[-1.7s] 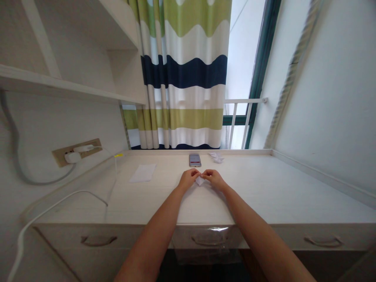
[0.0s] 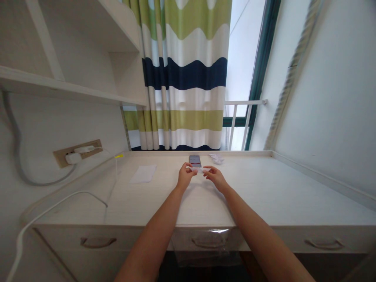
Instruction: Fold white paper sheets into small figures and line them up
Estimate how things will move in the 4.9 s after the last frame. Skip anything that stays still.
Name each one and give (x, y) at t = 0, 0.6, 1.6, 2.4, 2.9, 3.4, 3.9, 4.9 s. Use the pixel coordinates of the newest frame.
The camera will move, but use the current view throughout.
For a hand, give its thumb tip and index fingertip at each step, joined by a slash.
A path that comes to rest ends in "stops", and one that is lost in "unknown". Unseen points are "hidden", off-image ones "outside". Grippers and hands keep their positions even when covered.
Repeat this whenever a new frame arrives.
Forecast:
left hand: (198, 171)/(192, 167) (201, 173)/(199, 169) (194, 164)/(198, 169) (200, 172)/(198, 170) (200, 173)/(199, 169) (202, 173)/(202, 168) (200, 172)/(203, 170) (200, 177)/(203, 170)

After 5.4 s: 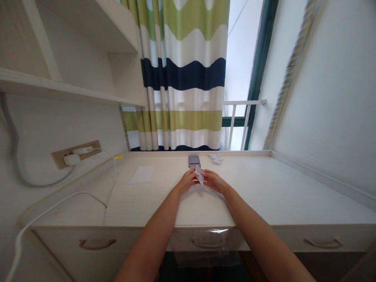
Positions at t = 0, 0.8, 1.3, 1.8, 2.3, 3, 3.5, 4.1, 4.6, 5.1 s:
white folded paper boat: (200, 175) (199, 174) (200, 174) (200, 175) (201, 174) (199, 170) (211, 167) (221, 166) stops
left hand: (199, 175)/(202, 171) (199, 176)/(201, 171) (198, 175)/(201, 171) (199, 174)/(200, 171) (196, 168)/(198, 171) (193, 168)/(193, 171) (206, 163)/(205, 166) (216, 164)/(216, 166) stops
right hand: (202, 174)/(201, 173) (203, 173)/(202, 173) (204, 172)/(203, 172) (204, 173)/(203, 173) (205, 170)/(203, 172) (206, 170)/(206, 169) (217, 166)/(220, 166) (227, 166)/(228, 165) stops

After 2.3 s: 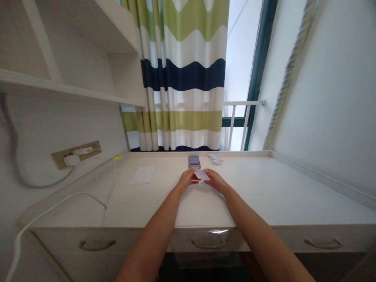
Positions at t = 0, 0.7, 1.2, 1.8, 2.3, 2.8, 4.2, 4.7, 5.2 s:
white folded paper boat: (201, 175) (199, 171) (211, 168) (221, 166) stops
left hand: (196, 169)/(198, 171) (193, 169)/(193, 171) (206, 163)/(205, 167) (216, 164)/(216, 167) (216, 164)/(216, 168) (215, 163)/(216, 167) (216, 163)/(216, 166) (216, 162)/(215, 166) (213, 162)/(214, 164)
right hand: (205, 171)/(203, 172) (206, 170)/(206, 169) (217, 167)/(220, 166) (227, 166)/(228, 166) stops

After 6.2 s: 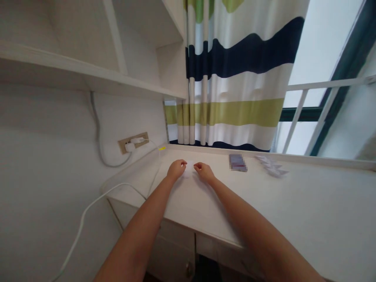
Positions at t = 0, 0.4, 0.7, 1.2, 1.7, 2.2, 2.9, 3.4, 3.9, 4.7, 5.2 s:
white paper sheet: (189, 168) (182, 167) (182, 167) (181, 168) (191, 152) (240, 169) (245, 176) (247, 182) (246, 181) (249, 178) (249, 179)
left hand: (185, 165)/(188, 164) (181, 174)/(182, 171) (181, 174)/(182, 171) (180, 171)/(181, 167) (183, 158)/(186, 156) (232, 169)/(230, 171) (237, 175)/(235, 173) (234, 175)/(237, 173) (240, 179)/(235, 167) (245, 178)/(240, 179) (243, 179)/(239, 180)
right hand: (196, 167)/(194, 167) (187, 175)/(188, 169) (187, 175)/(186, 167) (189, 174)/(185, 163) (196, 156)/(195, 156) (246, 173)/(246, 174) (254, 181)/(250, 177) (258, 180)/(251, 176) (254, 180)/(250, 173) (252, 178)/(252, 176) (253, 179)/(252, 177)

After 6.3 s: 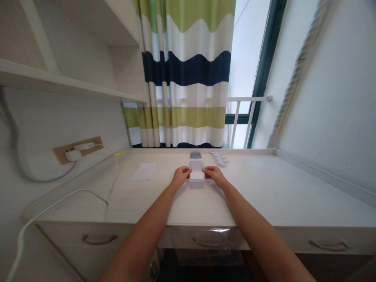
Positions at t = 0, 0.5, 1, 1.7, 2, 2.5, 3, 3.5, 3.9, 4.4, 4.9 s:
right hand: (201, 170)/(203, 171) (200, 171)/(201, 172) (199, 173)/(201, 175) (200, 172)/(201, 173) (201, 169)/(203, 169) (204, 167)/(205, 168) (205, 165)/(206, 165) (206, 164)/(207, 165) (204, 166)/(204, 166) (201, 171)/(202, 172) (203, 171)/(201, 168)

